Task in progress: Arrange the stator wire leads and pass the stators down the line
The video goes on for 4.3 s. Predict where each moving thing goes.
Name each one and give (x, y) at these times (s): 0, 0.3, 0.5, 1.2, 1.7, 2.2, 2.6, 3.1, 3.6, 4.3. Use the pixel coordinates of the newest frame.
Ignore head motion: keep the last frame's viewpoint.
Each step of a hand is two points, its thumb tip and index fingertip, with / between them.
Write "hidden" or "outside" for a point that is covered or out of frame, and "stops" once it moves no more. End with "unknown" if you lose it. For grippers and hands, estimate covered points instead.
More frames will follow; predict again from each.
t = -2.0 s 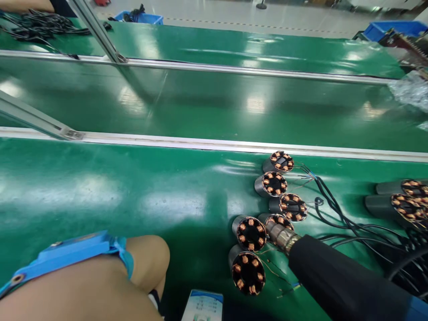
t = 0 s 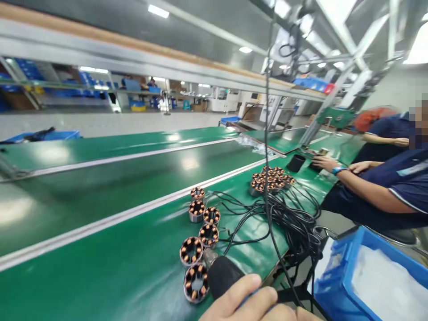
blue and black heat gun: hidden hidden (236, 272) outside (158, 39) hidden hidden hidden hidden hidden
copper-wound stator with black cable: (197, 283) (197, 283) (197, 283) (197, 283) (197, 283) (200, 278) (202, 290) (199, 299) stops

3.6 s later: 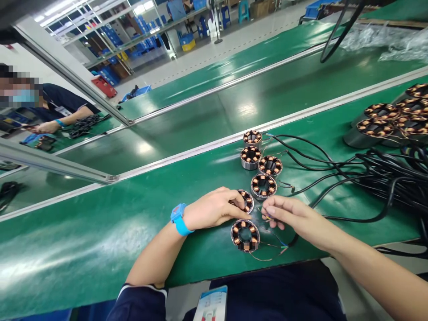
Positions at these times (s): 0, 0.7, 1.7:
left hand: (243, 215)/(251, 219) (254, 197)/(258, 194) (247, 188)/(266, 200)
right hand: (266, 207)/(264, 217) (309, 180)/(299, 183) (279, 192)/(280, 196)

